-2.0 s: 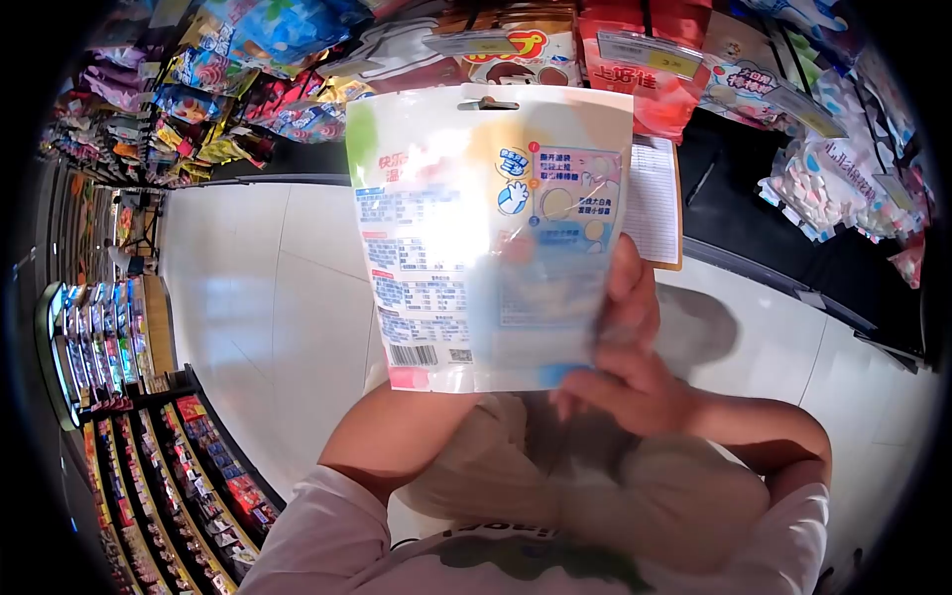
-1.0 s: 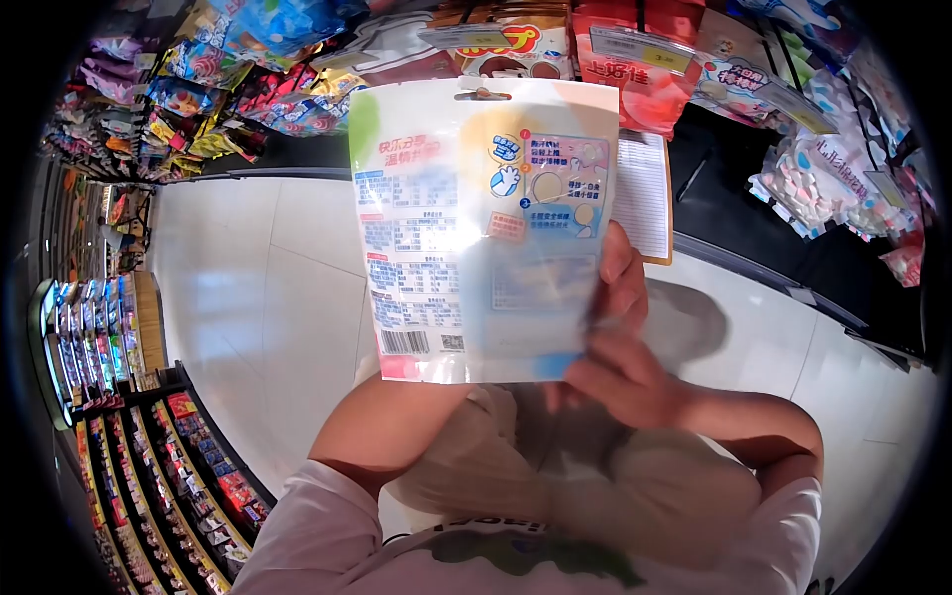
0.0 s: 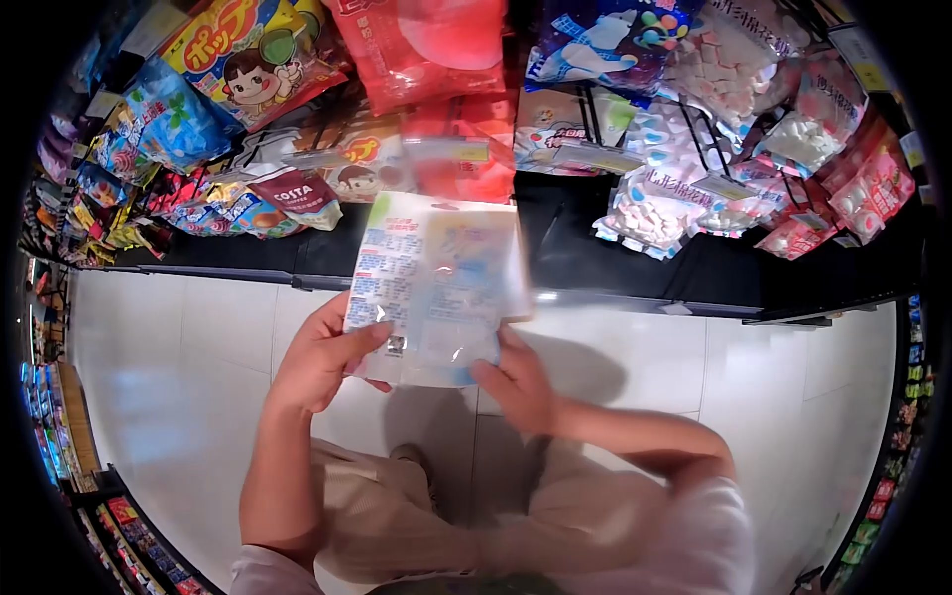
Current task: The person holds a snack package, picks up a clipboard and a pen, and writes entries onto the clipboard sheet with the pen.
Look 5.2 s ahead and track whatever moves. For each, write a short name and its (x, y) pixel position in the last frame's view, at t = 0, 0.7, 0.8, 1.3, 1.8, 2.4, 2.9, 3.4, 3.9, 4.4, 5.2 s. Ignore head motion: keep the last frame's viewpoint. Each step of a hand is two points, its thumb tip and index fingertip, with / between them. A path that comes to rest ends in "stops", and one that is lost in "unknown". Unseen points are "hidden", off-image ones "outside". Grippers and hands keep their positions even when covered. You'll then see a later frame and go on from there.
white and pastel snack pouch: (431, 290) (422, 327) (413, 325) (417, 332) (375, 328) (334, 362) (324, 395) (324, 387) (318, 387) (319, 372) (346, 343)
black smartphone: hidden hidden hidden (674, 280) (688, 281) (685, 272) (640, 232) (603, 225) (599, 199) (598, 183) (593, 194)
left hand: (387, 330)/(394, 296) (397, 324)/(398, 305) (391, 320)/(390, 302) (393, 331)/(393, 316) (352, 322)/(359, 313) (303, 353)/(310, 347) (292, 386)/(298, 378) (290, 385)/(299, 378) (282, 385)/(301, 388) (287, 370)/(300, 370) (319, 347)/(325, 339)
right hand: (479, 359)/(451, 338) (551, 364)/(543, 348) (593, 342)/(592, 323) (667, 290)/(678, 272) (694, 288)/(686, 269) (682, 250)/(683, 246) (652, 238)/(658, 228) (602, 228)/(609, 213) (597, 204)/(609, 187) (592, 180)/(597, 166) (583, 216)/(591, 184)

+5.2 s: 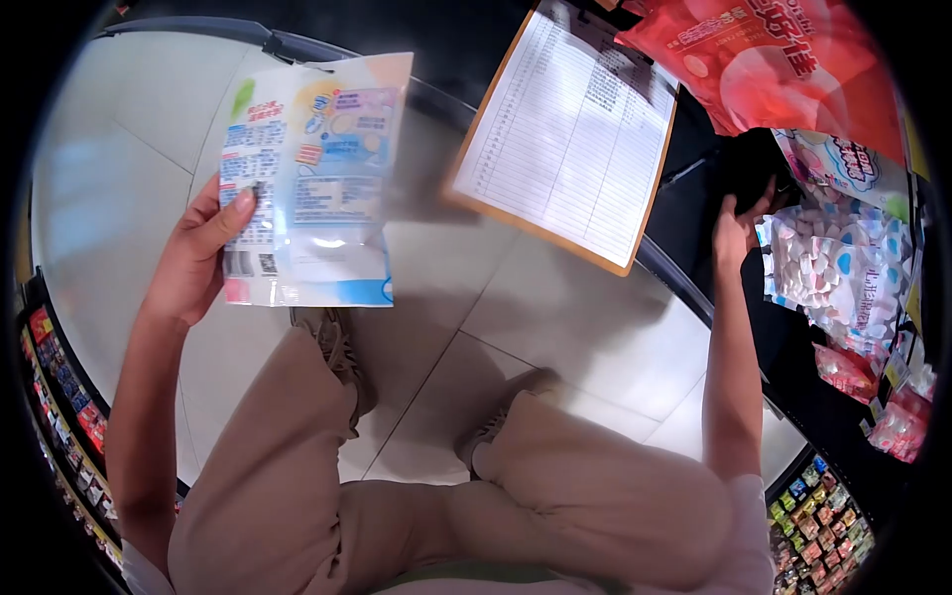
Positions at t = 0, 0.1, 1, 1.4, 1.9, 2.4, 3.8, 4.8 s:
white and pastel snack pouch: (309, 184) (320, 176) (395, 114) (405, 99) (400, 102) (443, 105) (531, 118) (551, 100)
wooden clipboard with inventory sheet: (570, 137) (570, 137) (570, 137) (570, 137) (579, 141) (635, 230) (641, 243) (638, 237)
black and clear pen: (684, 171) (684, 171) (693, 202) (667, 219) (663, 189) (702, 291) (690, 307) (689, 305)
left hand: (249, 185)/(271, 162) (258, 177)/(280, 154) (296, 102)/(331, 80) (288, 80)/(330, 62) (324, 75)/(360, 70) (402, 60)/(427, 74) (506, 113)/(498, 82) (514, 108)/(473, 75)
right hand: (736, 189)/(774, 172) (724, 190)/(749, 160) (702, 210)/(707, 192) (676, 184)/(665, 207) (652, 201)/(653, 215) (697, 304)/(690, 305) (681, 316)/(674, 317) (678, 311)/(672, 312)

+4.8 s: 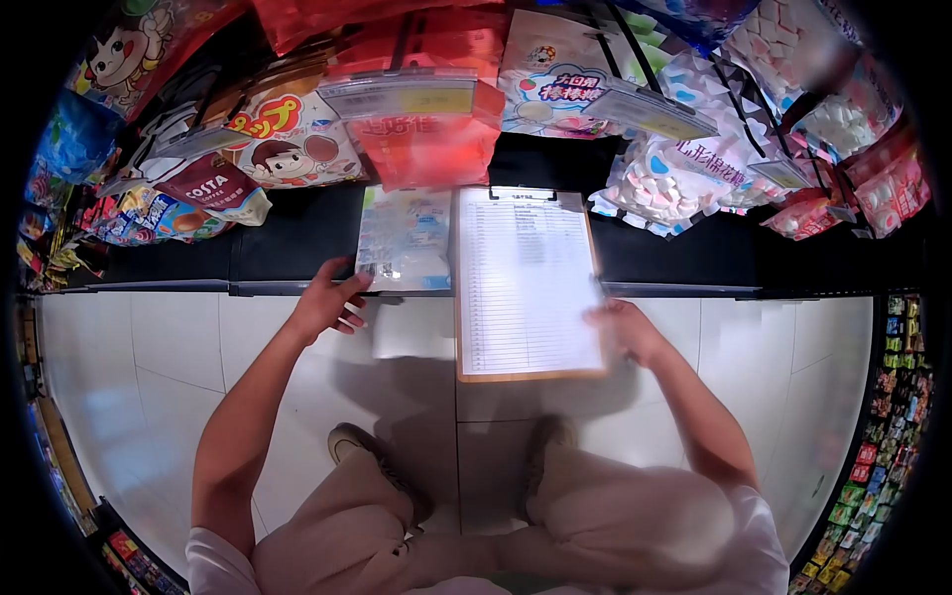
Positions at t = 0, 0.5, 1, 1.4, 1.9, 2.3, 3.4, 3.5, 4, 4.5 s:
wooden clipboard with inventory sheet: (528, 281) (529, 280) (527, 282) (514, 288) (514, 273) (518, 270) (539, 283) (539, 281) (464, 354) (709, 471)
black and clear pen: (602, 297) (604, 301) (607, 307) (611, 322) (606, 317) (610, 320) (561, 269) (558, 273) (699, 335) (888, 452)
left hand: (368, 272)/(347, 260) (369, 274)/(342, 272) (377, 288)/(344, 278) (485, 337)/(469, 330) (491, 304)/(499, 296) (491, 307)/(499, 296) (497, 323)/(497, 319) (499, 317)/(500, 314) (394, 384)/(409, 364) outside/(618, 522)
right hand: (586, 311)/(587, 314) (588, 312)/(588, 315) (592, 314)/(590, 316) (592, 320)/(588, 317) (589, 305)/(588, 308) (589, 307)/(591, 311) (576, 226)/(530, 254) (575, 228)/(530, 258) (696, 331)/(679, 352) unknown

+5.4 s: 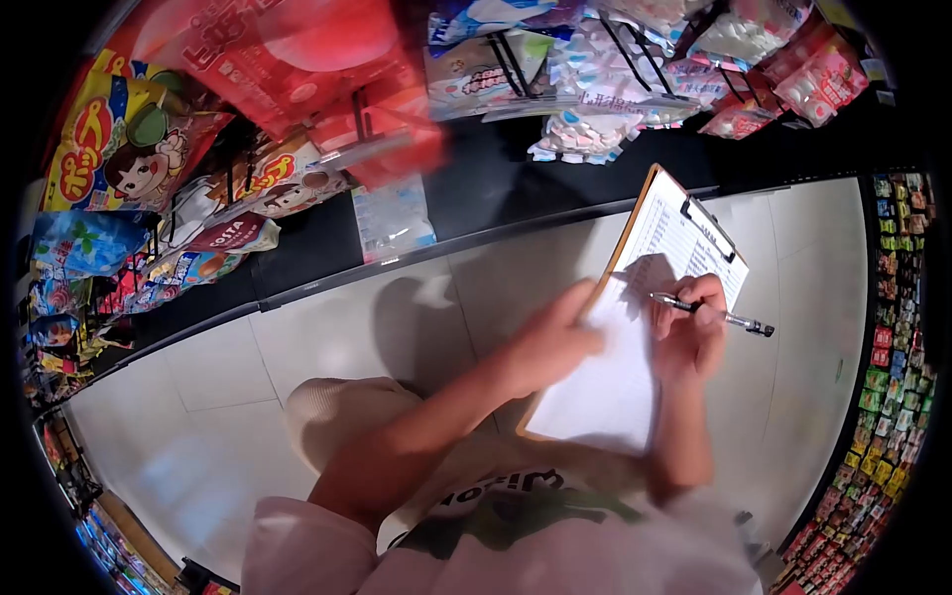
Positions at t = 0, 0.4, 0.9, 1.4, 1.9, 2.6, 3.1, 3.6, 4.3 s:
wooden clipboard with inventory sheet: (632, 320) (609, 315) (610, 318) (624, 330) (619, 328) (638, 336) stops
black and clear pen: (711, 314) (685, 294) (678, 319) (698, 353) (689, 356) (692, 395) (684, 407) (678, 413) (679, 405)
left hand: (604, 334)/(612, 299) (596, 323)/(604, 292) (589, 332)/(594, 310) (598, 349)/(605, 320) (596, 351)/(602, 318) (603, 354)/(616, 325) (599, 361)/(609, 335) stops
right hand: (715, 299)/(688, 294) (660, 288)/(652, 282) (612, 313)/(627, 298) (630, 325)/(649, 317) (621, 328)/(639, 318) (623, 363)/(643, 358) (615, 362)/(632, 364) (606, 362)/(630, 368) (610, 355)/(630, 361)

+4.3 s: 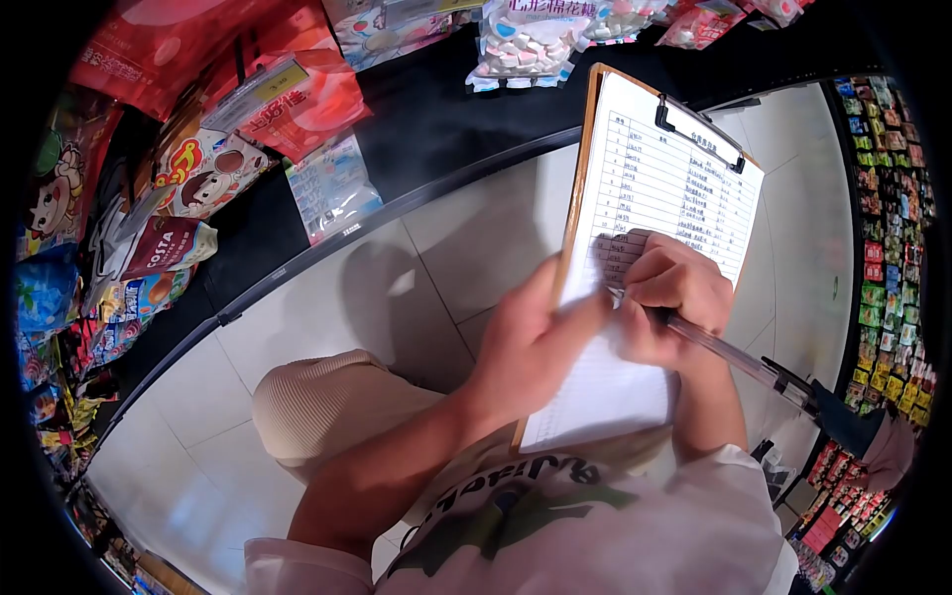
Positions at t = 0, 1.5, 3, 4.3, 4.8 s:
wooden clipboard with inventory sheet: (646, 265) (643, 258) (645, 256) (613, 249) (575, 251)
black and clear pen: (721, 347) (728, 336) (734, 336) (765, 318) (744, 315)
left hand: (599, 299)/(605, 261) (602, 290)/(608, 254) (607, 285)/(608, 250) (546, 271)/(552, 235) (554, 296)/(508, 215)
right hand: (616, 293)/(646, 296) (620, 282)/(650, 287) (624, 279)/(653, 286) (678, 281)/(697, 283) (654, 279)/(673, 279)

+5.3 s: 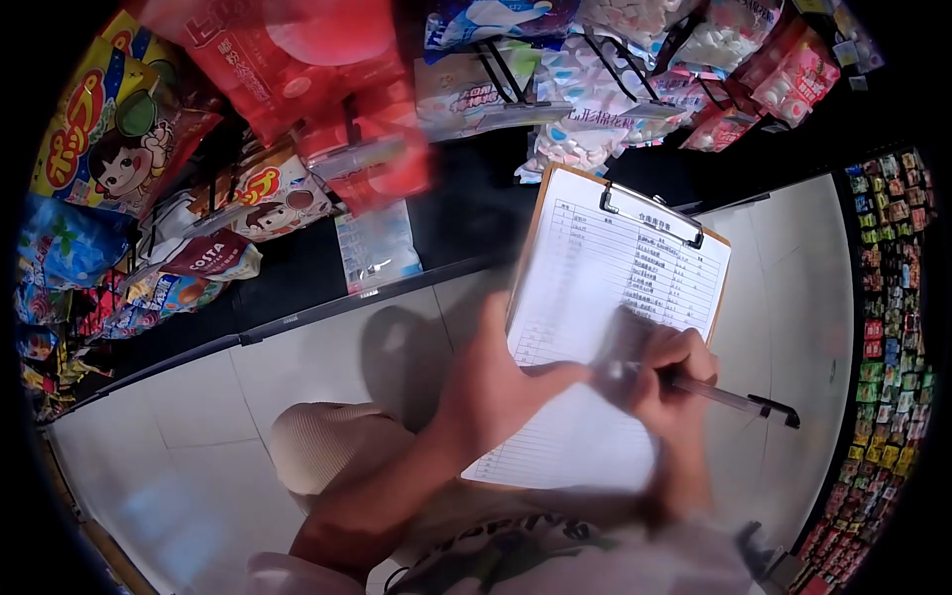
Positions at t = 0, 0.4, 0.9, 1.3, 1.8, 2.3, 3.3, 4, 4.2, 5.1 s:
wooden clipboard with inventory sheet: (605, 330) (610, 331) (618, 343) (607, 356) (596, 356) (611, 326) (602, 324) (587, 308) stops
black and clear pen: (717, 394) (733, 375) (756, 307) (755, 315) (754, 314) (764, 292) (776, 305) (706, 345) (705, 341) (714, 351)
left hand: (570, 361)/(532, 304) (573, 355)/(545, 316) (556, 314)/(556, 317) (512, 233)/(527, 246) (499, 229)/(514, 253) (582, 357)/(533, 253) (573, 363)/(507, 249) (566, 354)/(491, 241) (569, 363)/(497, 252) (562, 374)/(487, 259)
right hand: (633, 365)/(653, 365) (660, 354)/(672, 354) (732, 257)/(744, 255) (719, 260)/(739, 263) (722, 254)/(736, 267) (732, 232)/(739, 249) (777, 231)/(762, 234) (643, 330)/(647, 319) (638, 324)/(646, 314) (626, 336)/(641, 322)

